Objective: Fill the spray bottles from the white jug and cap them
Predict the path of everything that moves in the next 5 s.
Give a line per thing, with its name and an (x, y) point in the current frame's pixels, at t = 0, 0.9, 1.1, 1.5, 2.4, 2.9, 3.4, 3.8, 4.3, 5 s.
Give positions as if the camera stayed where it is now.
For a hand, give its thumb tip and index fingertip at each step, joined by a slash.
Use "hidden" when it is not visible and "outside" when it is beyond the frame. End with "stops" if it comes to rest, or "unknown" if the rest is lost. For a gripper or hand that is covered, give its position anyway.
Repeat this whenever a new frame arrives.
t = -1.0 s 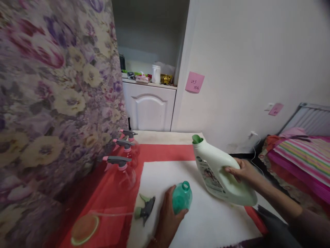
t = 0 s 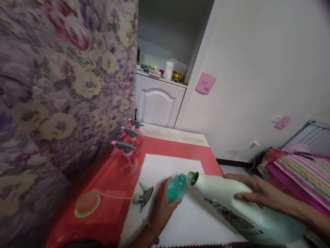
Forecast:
white detergent jug: (242, 207) (244, 203) (244, 202) (243, 201) (243, 199) (243, 198) stops

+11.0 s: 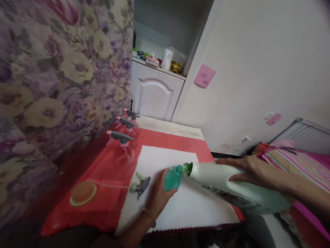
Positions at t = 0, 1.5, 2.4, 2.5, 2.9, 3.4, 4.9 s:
white detergent jug: (237, 186) (189, 146) stops
green translucent bottle: (174, 178) (173, 182) (179, 187) (179, 187) (179, 188) (180, 183) (178, 182)
gray and green spray head: (142, 185) (142, 185) (142, 185) (142, 185) (142, 185) (142, 185) (166, 165)
left hand: (173, 188)/(169, 169) (171, 191)/(168, 171) (177, 200)/(176, 175) (176, 201)/(175, 175) (174, 201)/(174, 177) (170, 193)/(174, 175) (164, 173)/(164, 165)
right hand: (230, 179)/(217, 164) (194, 149)/(202, 138) (191, 196)/(192, 181) (189, 198)/(191, 182) (183, 202)/(189, 178) (183, 194)/(190, 174) (185, 199)/(191, 178)

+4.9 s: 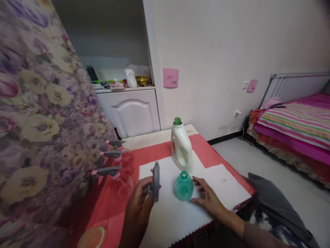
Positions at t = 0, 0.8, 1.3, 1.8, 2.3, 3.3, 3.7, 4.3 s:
green translucent bottle: (184, 187) (184, 187) (184, 187) (185, 188) (185, 188) (176, 200) stops
gray and green spray head: (155, 182) (163, 159) (183, 167) (184, 167) (185, 168) (175, 177) stops
left hand: (154, 191)/(154, 182) (169, 163)/(165, 158) (186, 173)/(183, 168) (185, 179)/(184, 169) (187, 194)/(181, 172) (170, 177)/(173, 176) (175, 178)/(173, 180) (175, 179)/(173, 181)
right hand: (193, 201)/(192, 178) (200, 198)/(198, 179) (198, 192)/(195, 178) (187, 177)/(183, 168) (185, 177)/(183, 173) (175, 190)/(176, 184) stops

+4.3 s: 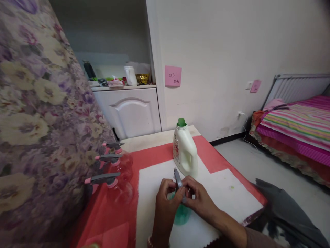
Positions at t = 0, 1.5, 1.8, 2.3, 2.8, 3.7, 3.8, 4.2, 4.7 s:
left hand: (180, 188)/(177, 190) (181, 189)/(178, 191) (182, 189)/(178, 191) (182, 188)/(179, 191) (182, 188)/(179, 191) (182, 188)/(179, 190) (182, 187)/(180, 190) (179, 186)/(178, 188) (173, 184)/(177, 190)
right hand: (180, 198)/(181, 193) (178, 199)/(182, 192) (178, 200)/(181, 194) (180, 198)/(183, 192) (181, 199)/(182, 190) (182, 198)/(182, 192) (182, 197)/(183, 191) (181, 200)/(180, 190) (181, 211)/(180, 190)

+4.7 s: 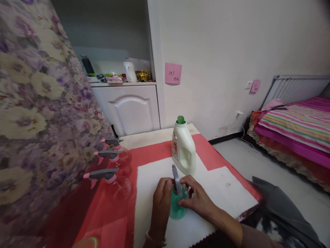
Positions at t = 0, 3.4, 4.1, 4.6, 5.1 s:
green translucent bottle: (178, 205) (205, 138) stops
gray and green spray head: (177, 180) (205, 128) stops
left hand: (171, 180)/(175, 186) (173, 201)/(176, 201) (117, 192)/(99, 191) unknown
right hand: (179, 206)/(178, 186) (208, 152)/(209, 144) (198, 211)/(196, 212) (198, 211)/(198, 216) (199, 211)/(196, 210)

